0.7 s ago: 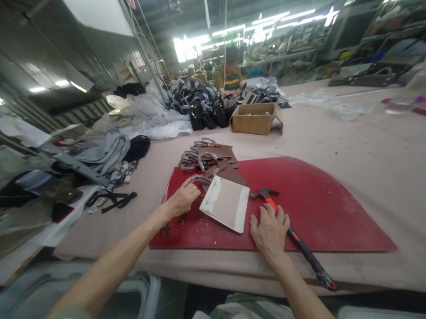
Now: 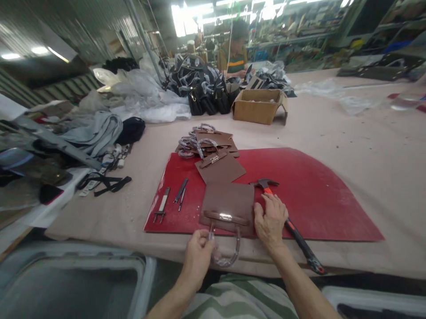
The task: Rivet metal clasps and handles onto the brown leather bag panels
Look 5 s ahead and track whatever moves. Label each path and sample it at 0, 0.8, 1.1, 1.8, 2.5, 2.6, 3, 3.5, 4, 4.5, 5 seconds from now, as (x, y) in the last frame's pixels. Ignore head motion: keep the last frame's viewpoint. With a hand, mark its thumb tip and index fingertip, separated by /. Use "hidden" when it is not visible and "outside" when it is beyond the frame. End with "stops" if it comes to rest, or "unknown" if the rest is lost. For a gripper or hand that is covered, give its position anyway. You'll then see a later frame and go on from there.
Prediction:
two-pronged steel punch: (162, 205) (162, 205) (162, 205) (162, 205) (159, 195) (161, 196) (169, 189) (184, 195) (190, 198) (194, 198) (196, 202)
left hand: (217, 235)/(209, 234) (224, 237)/(224, 245) (222, 238)/(224, 245) (172, 210)/(173, 211) (165, 203)/(159, 207) (167, 206)/(160, 211) (175, 202)/(172, 203) (196, 211)/(199, 206) (200, 214)/(205, 212) (201, 214)/(206, 211) (203, 218)/(207, 215)
right hand: (259, 204)/(260, 196) (237, 211)/(239, 197) (225, 231)/(225, 211) (222, 232)/(222, 213) (222, 229)/(222, 213) (223, 229)/(223, 213) (224, 231)/(223, 214) stops

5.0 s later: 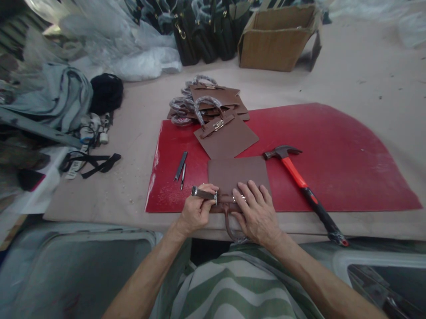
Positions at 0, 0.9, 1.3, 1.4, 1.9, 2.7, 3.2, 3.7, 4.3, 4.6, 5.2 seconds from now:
claw hammer with orange and black handle: (304, 187) (299, 181) (307, 195) (307, 193) (385, 214) (310, 179) (317, 192) stops
two-pronged steel punch: (204, 194) (211, 199) (211, 201) (210, 201) (211, 201) (214, 203) (221, 218) (261, 191) (277, 189) (280, 191) (286, 191)
left hand: (211, 199)/(216, 196) (215, 200)/(221, 196) (216, 200)/(222, 195) (216, 200)/(222, 196) (217, 200)/(223, 196) (216, 201)/(221, 197) (215, 208)/(221, 206) (248, 195)/(251, 191) (257, 195)/(261, 190) (258, 195)/(262, 191) (260, 196)/(264, 192)
right hand: (234, 210)/(233, 191) (286, 196)/(290, 181) (299, 199)/(305, 203) (305, 193)/(308, 204) (349, 260)/(348, 267) (290, 202)/(301, 183) (253, 210)/(276, 191) stops

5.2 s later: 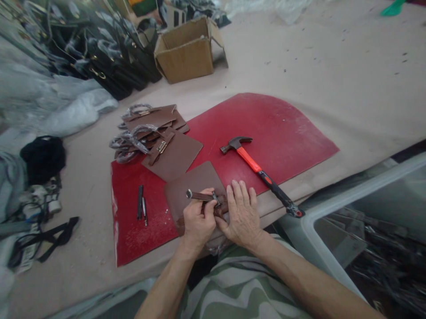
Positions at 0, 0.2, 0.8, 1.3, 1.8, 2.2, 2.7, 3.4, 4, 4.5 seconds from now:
brown leather bag panel with handle: (194, 188) (194, 188) (194, 188) (194, 188) (194, 188) (194, 188) (194, 188) (194, 188) (194, 196) (193, 195)
claw hammer with orange and black handle: (260, 172) (260, 172) (260, 171) (272, 172) (360, 234) (299, 195) (296, 184) (265, 169) stops
two-pronged steel punch: (202, 197) (207, 199) (210, 201) (210, 199) (213, 201) (215, 202) (212, 201) (193, 197) (114, 217) (110, 225)
left hand: (211, 200)/(214, 194) (212, 200)/(216, 195) (216, 202)/(219, 194) (217, 202)/(222, 196) (218, 202)/(223, 200) (219, 202)/(223, 197) (219, 203)/(222, 196) (208, 196)/(212, 192) (122, 219)/(125, 222) (188, 225)/(193, 222)
right hand: (215, 215)/(228, 186) (216, 215)/(228, 187) (264, 184)/(265, 175) (266, 176)/(274, 192) (323, 254)/(329, 256) (291, 197)/(308, 211) (286, 190)/(301, 200) (219, 211)/(215, 188) (211, 209)/(207, 198) (218, 203)/(214, 204)

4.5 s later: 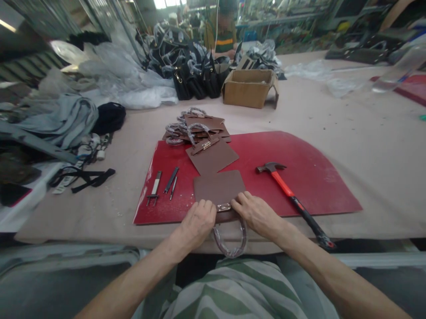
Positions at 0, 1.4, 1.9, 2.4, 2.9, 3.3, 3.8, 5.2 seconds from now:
dark flat steel punch: (171, 180) (173, 177) (177, 176) (173, 178) (208, 199) (210, 202) (212, 204) (219, 203)
left hand: (209, 215)/(213, 216) (168, 188)/(171, 186) (173, 185)/(169, 186) (182, 184)/(176, 183) (215, 205)/(215, 201) (216, 206)/(218, 203) (216, 208)/(219, 204) (220, 208)/(224, 206)
right hand: (240, 208)/(236, 208) (232, 213)/(227, 199) (231, 216)/(228, 201) (231, 217)/(228, 201) (230, 217)/(228, 201) (231, 217)/(227, 201) (230, 217)/(228, 201) (282, 199)/(286, 200)

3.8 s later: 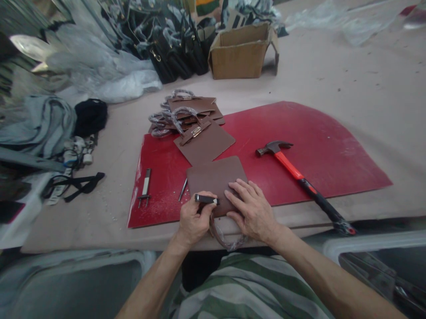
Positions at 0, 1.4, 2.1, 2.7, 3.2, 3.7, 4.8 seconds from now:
claw hammer with orange and black handle: (301, 179) (302, 189) (341, 217) (295, 189) stops
dark flat steel punch: (206, 199) (213, 200) (215, 197) (215, 200) (213, 200) (205, 202) (218, 199)
left hand: (211, 203)/(215, 199) (216, 203)/(220, 200) (217, 203)/(220, 201) (217, 203)/(220, 200) (217, 202)/(221, 200) (211, 202)/(214, 200) (220, 201)/(224, 197)
right hand: (230, 211)/(225, 193) (289, 184)/(293, 184) (311, 233)/(313, 242) (287, 188)/(299, 201) (235, 209)/(233, 187) stops

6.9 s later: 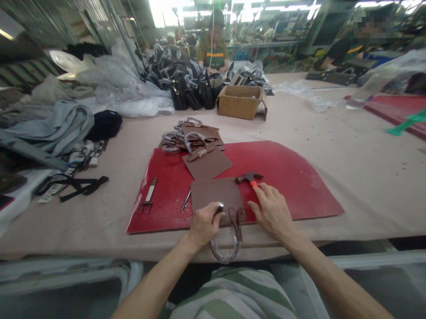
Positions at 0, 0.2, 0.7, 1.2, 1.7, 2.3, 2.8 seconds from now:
dark flat steel punch: (220, 207) (220, 207) (173, 186) (174, 183) stops
thin round metal hole punch: (186, 200) (186, 200) (186, 200) (188, 192) (189, 195) (213, 204) (213, 204)
left hand: (220, 212)/(222, 211) (220, 213)/(223, 212) (174, 193)/(171, 195) (187, 198)/(186, 199) (193, 194)/(189, 190) (214, 204)/(214, 205) (213, 206)/(215, 206)
right hand: (250, 202)/(251, 192) (223, 220)/(225, 198) stops

